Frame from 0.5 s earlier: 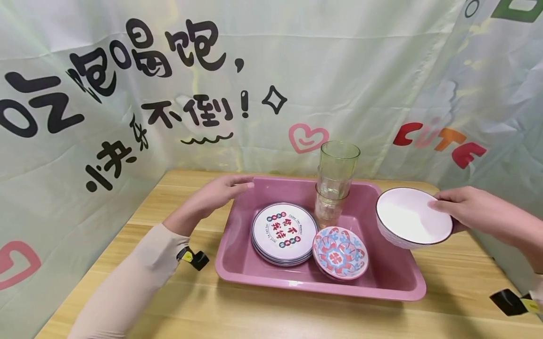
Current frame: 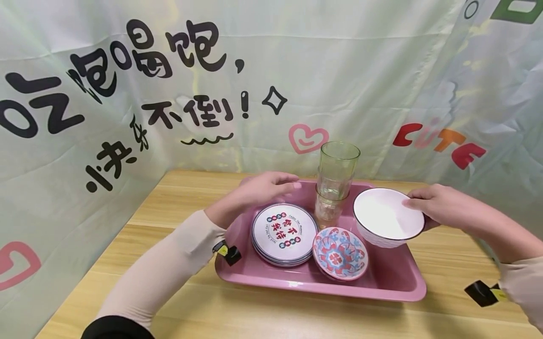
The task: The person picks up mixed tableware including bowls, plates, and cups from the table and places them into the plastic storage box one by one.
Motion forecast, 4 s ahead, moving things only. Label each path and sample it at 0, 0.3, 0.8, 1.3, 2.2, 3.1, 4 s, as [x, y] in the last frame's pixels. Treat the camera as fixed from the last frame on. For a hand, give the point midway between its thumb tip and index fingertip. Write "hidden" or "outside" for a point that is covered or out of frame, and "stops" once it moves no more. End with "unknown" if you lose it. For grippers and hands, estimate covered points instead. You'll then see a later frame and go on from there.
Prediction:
white bowl with dark rim: [388, 218] [376, 219] [362, 223] [355, 224] [346, 244] [343, 249] [342, 249]
left hand: [305, 183] [329, 191] [347, 203] [340, 215] [332, 231] [334, 229] [324, 223]
right hand: [407, 209] [394, 212] [380, 216] [374, 220] [372, 242] [368, 244] [373, 232]

